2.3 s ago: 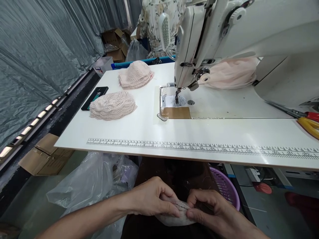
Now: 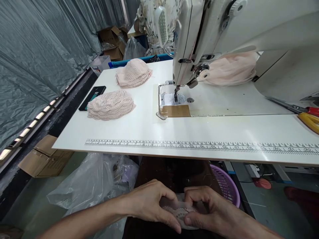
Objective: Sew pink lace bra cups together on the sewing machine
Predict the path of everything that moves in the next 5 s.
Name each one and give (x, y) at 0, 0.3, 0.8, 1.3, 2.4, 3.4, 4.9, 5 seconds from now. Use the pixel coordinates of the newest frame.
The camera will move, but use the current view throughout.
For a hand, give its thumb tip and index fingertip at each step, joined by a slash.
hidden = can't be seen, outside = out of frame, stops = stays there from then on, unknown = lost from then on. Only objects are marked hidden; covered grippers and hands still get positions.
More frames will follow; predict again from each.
pink lace bra cup: (181, 214) (183, 210) (182, 209) (176, 205) (201, 190) (203, 195) (197, 202) (195, 202)
left hand: (187, 235)/(174, 220) (184, 219)/(174, 215) (180, 217)/(168, 212) (180, 214)/(182, 187) (217, 201)/(199, 185) (220, 208)/(202, 200) (211, 213)/(197, 205) (208, 211)/(193, 204)
right hand: (182, 216)/(193, 219) (190, 216)/(194, 212) (197, 215)/(191, 204) (188, 204)/(192, 211) (214, 183)/(219, 195) (226, 199)/(215, 202) (219, 195)/(220, 206) (233, 193)/(232, 201)

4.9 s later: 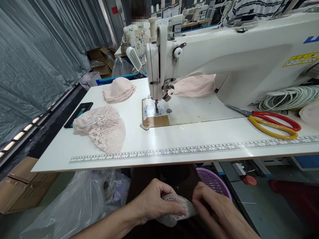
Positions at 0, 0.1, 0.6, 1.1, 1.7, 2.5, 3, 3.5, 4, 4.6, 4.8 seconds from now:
pink lace bra cup: (179, 208) (177, 208) (175, 212) (178, 226) (180, 224) (181, 221) (134, 152) (145, 133) (147, 129) stops
left hand: (190, 215)/(180, 211) (187, 214)/(177, 211) (188, 220)/(178, 216) (183, 223)/(172, 208) (184, 223)/(174, 220) (184, 225)/(174, 217) (146, 143)/(139, 143) (150, 123)/(146, 119) (149, 122)/(147, 118) stops
right hand: (197, 197)/(199, 208) (210, 193)/(210, 202) (183, 204)/(187, 213) (181, 210)/(189, 219) (184, 209)/(191, 221) (178, 207)/(189, 219) (152, 137)/(162, 146) (163, 117)/(167, 121) (167, 114)/(162, 121) (165, 118)/(159, 121) (167, 115)/(160, 121)

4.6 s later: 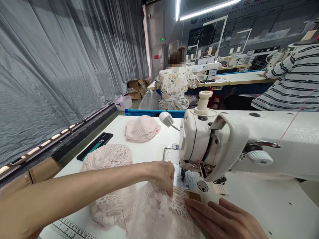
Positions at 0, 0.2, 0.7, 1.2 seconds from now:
pink lace bra cup: (162, 214) (164, 214) (163, 217) (180, 228)
left hand: (168, 199)/(170, 193) (169, 200)/(169, 192) (170, 199)/(169, 193) (183, 200)/(182, 206)
right hand: (205, 232)/(187, 207) (207, 218)/(190, 208) (198, 215)/(184, 207) (196, 215)/(186, 213)

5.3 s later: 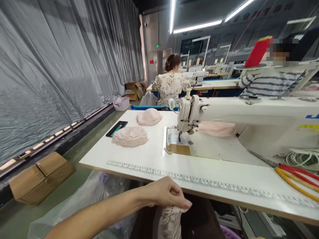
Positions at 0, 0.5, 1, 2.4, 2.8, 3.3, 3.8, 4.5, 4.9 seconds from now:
pink lace bra cup: (170, 220) (194, 230) (190, 228) (184, 231) (183, 235) stops
left hand: (194, 211)/(182, 211) (193, 222)/(201, 221) (189, 230)/(190, 219) outside/(180, 232) outside outside outside (173, 234)/(179, 238) (172, 238)/(178, 235)

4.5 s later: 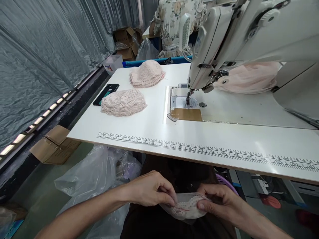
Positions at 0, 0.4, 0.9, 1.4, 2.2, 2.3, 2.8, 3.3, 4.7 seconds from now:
left hand: (175, 204)/(180, 206) (173, 207)/(179, 203) (179, 224)/(181, 205) (180, 212)/(183, 209) (172, 208)/(180, 209) (171, 207)/(179, 209) (186, 214)/(185, 209) (182, 210)/(181, 207) (181, 207)/(182, 204)
right hand: (194, 200)/(201, 209) (194, 200)/(202, 208) (191, 199)/(201, 206) (191, 207)/(196, 208) (193, 212)/(193, 211) (192, 210)/(195, 213) (190, 208)/(194, 213) (188, 205)/(190, 208) (187, 205)/(191, 209)

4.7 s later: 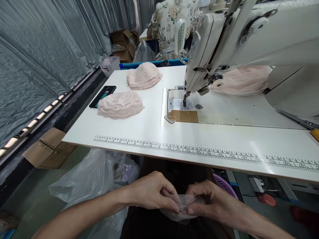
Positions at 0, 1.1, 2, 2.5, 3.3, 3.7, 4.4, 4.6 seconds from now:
left hand: (180, 212)/(181, 209) (170, 209)/(175, 207) (173, 210)/(181, 209) (185, 215)/(184, 208) (184, 217)/(183, 210) (180, 208)/(183, 207) (182, 206)/(183, 205) (179, 206)/(181, 206)
right hand: (186, 210)/(190, 214) (191, 205)/(199, 210) (187, 209)/(193, 212) (190, 211)/(195, 211) (191, 205)/(195, 213) (191, 204)/(196, 213) (188, 201)/(194, 212) (191, 214)/(194, 213)

